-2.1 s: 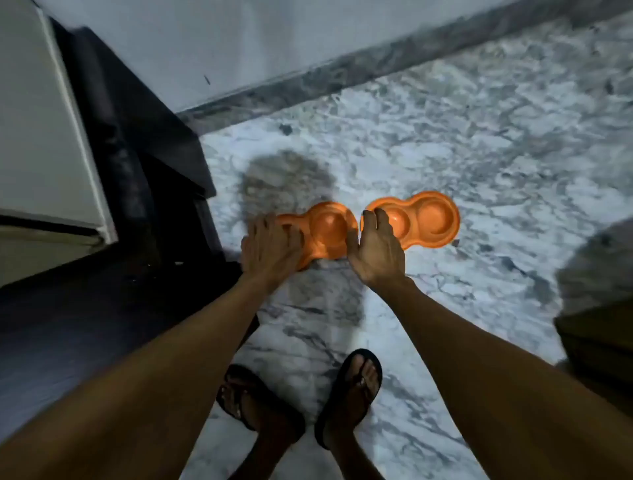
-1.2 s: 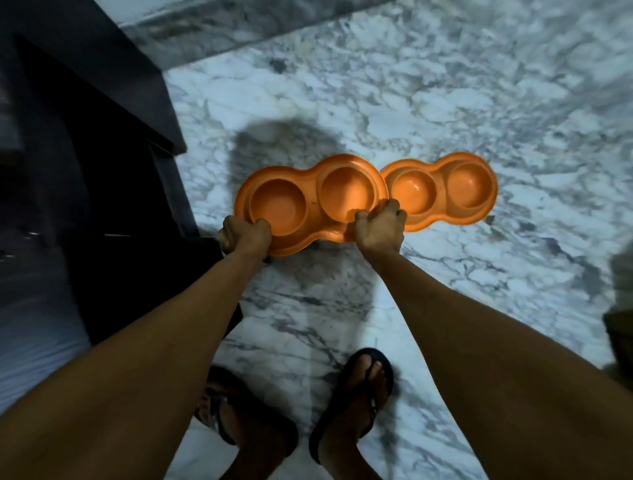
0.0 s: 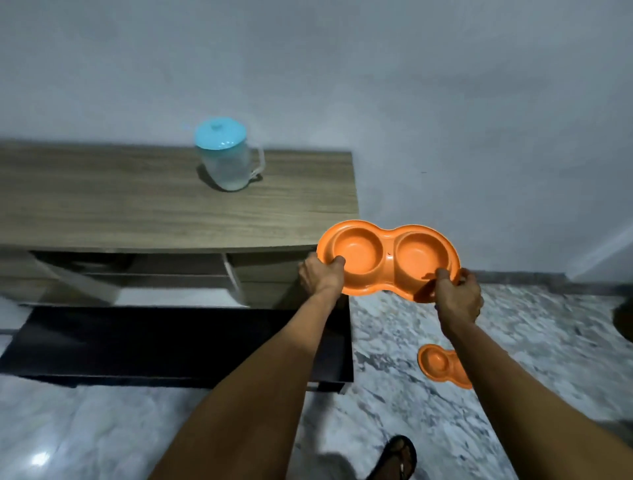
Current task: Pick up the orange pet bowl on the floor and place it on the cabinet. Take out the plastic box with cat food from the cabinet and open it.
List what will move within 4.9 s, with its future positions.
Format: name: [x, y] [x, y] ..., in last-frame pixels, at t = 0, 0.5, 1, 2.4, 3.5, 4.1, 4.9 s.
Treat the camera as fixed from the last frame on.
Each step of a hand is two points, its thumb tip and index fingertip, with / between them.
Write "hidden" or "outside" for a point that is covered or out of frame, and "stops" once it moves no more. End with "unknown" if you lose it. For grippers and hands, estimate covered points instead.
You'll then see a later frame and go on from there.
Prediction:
orange double pet bowl: [389, 260] [203, 227] [148, 198] [157, 196] stops
clear plastic cat food box: hidden hidden hidden [4, 259] [92, 272] outside [6, 179]
clear clip-on box lid with sticker: hidden hidden hidden hidden [90, 262] outside [6, 167]
left hand: [338, 255]/[325, 257] [146, 230]/[137, 236] [98, 189]/[97, 205] outside [67, 265]/[70, 267] outside outside
right hand: [439, 264]/[455, 269] [245, 223]/[270, 224] [182, 193]/[206, 199] [76, 265]/[80, 272] [113, 264]/[122, 266] [6, 285]/[8, 280] [39, 179]/[47, 175]

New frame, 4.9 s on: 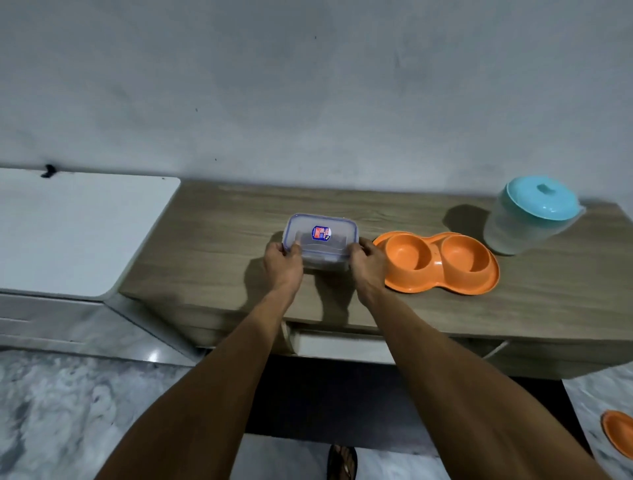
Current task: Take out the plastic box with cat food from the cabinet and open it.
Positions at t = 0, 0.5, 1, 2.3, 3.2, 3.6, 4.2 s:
clear clip-on box lid with sticker: [320, 236] [322, 244] [325, 246] [326, 249] [325, 248] [322, 239] [334, 199]
left hand: [298, 240]/[292, 248] [295, 242]/[290, 248] [293, 237]/[285, 244] [312, 246]/[301, 259] [314, 251]/[298, 248] [304, 238]/[301, 242] [296, 248]/[299, 250]
right hand: [350, 249]/[346, 241] [349, 246]/[352, 240] [360, 232]/[353, 238] [318, 210]/[326, 220] [338, 209]/[352, 218] [353, 231]/[353, 232] [357, 190]/[360, 189]

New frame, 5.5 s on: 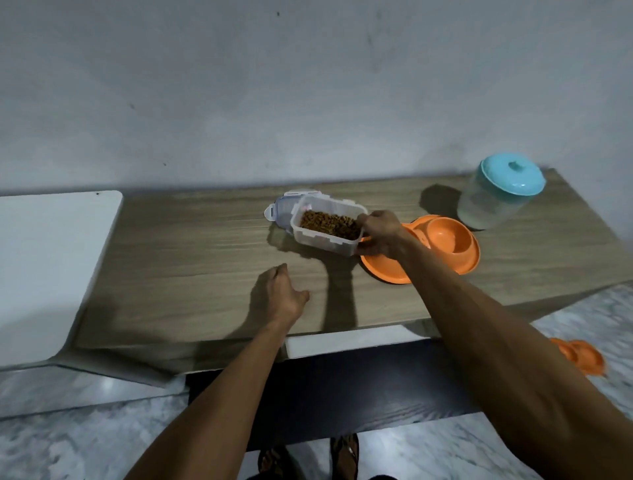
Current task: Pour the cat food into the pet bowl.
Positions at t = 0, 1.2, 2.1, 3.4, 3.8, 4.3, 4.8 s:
clear plastic cat food box: [328, 224] [454, 216] [453, 216] [446, 207] [398, 186] [381, 196] [380, 198]
left hand: [310, 292]/[284, 266] [397, 276]/[371, 244] [396, 276]/[371, 249] [398, 277]/[373, 249] [396, 276]/[369, 245] [394, 275]/[365, 243] [397, 274]/[368, 237]
right hand: [357, 221]/[356, 226] [462, 212]/[475, 213] [454, 222]/[474, 213] [473, 202]/[479, 207] [423, 181]/[423, 184] [402, 187]/[404, 191] [433, 180]/[428, 190]

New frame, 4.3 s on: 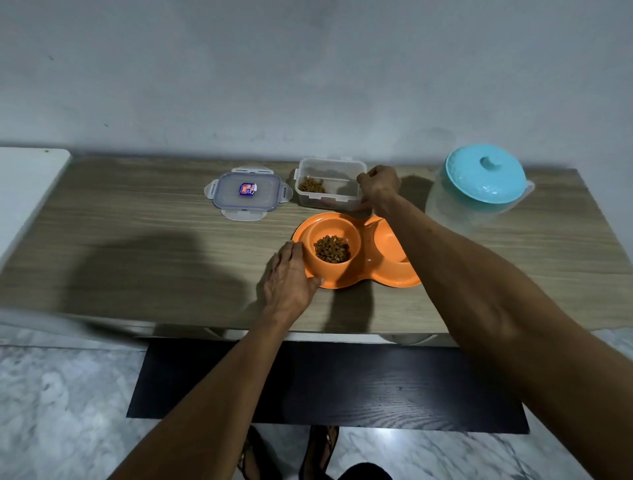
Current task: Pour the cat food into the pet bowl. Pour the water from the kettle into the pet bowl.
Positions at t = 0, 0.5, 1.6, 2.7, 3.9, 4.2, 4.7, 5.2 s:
clear water pitcher with blue lid: [476, 188] [476, 188] [475, 191] [482, 210] [492, 200] [491, 199] stops
left hand: [322, 277]/[296, 236] [320, 277]/[294, 231] [410, 266]/[369, 225] stops
right hand: [358, 175]/[361, 181] [382, 171]/[378, 182] [521, 170]/[504, 186] [517, 165]/[521, 185] [525, 148]/[540, 174] [524, 148]/[538, 173] stops

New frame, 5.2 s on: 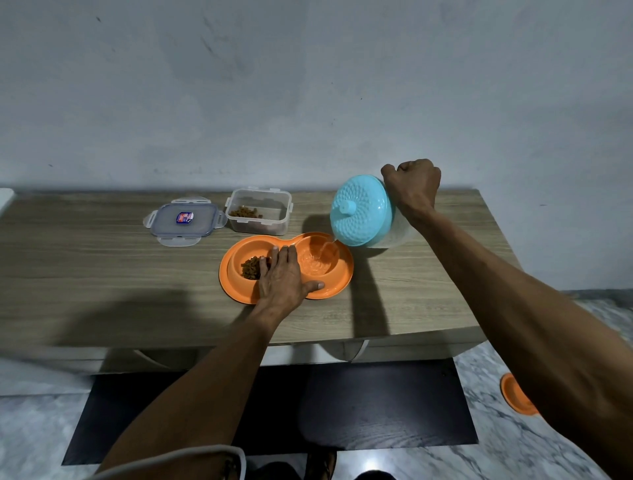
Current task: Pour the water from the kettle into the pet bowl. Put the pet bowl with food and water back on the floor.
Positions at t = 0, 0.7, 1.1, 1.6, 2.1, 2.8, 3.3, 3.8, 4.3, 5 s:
orange double pet bowl: [287, 267] [287, 267] [287, 267] [287, 267] [287, 267] [287, 267] [284, 267] [295, 286] [431, 341] outside
left hand: [324, 282]/[292, 243] [323, 281]/[291, 243] [323, 281]/[291, 242] [324, 282]/[291, 243] [321, 281]/[290, 243] [294, 259]/[263, 243] [245, 259]/[225, 272] [254, 275]/[238, 287] [377, 317]/[349, 313] outside
right hand: [392, 170]/[403, 188] [393, 171]/[402, 188] [396, 179]/[408, 194] [399, 192]/[406, 202] [402, 194]/[404, 200] [421, 237]/[414, 245] [331, 256]/[351, 267] [346, 282]/[361, 296] [504, 353]/[513, 367] outside

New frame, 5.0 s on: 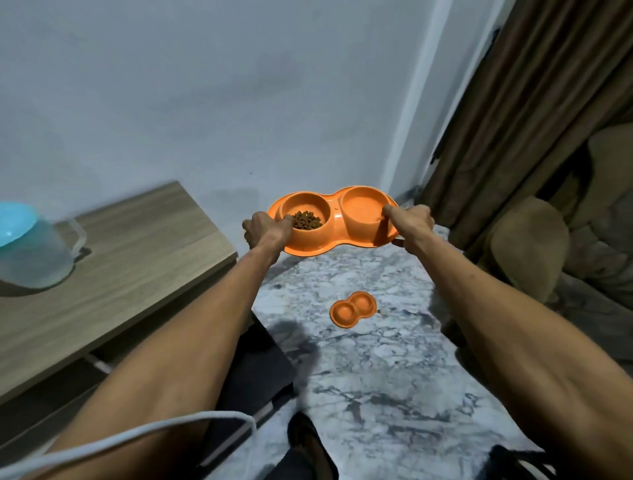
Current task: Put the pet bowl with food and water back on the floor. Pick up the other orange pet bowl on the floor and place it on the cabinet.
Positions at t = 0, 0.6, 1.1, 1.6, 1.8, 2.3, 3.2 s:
orange double pet bowl: [333, 221] [346, 197] [318, 257] [308, 304] [305, 312] [302, 317] [307, 313]
left hand: [290, 214]/[274, 225] [314, 199]/[304, 211] [296, 270]/[295, 277] [291, 316]/[289, 321] [288, 323]/[288, 326] [285, 326]/[281, 333] [343, 315]/[336, 321]
right hand: [383, 211]/[394, 218] [377, 191]/[386, 193] [335, 247]/[341, 248] [322, 297]/[326, 301] [319, 305]/[324, 307] [317, 310]/[323, 311] [372, 302]/[373, 297]

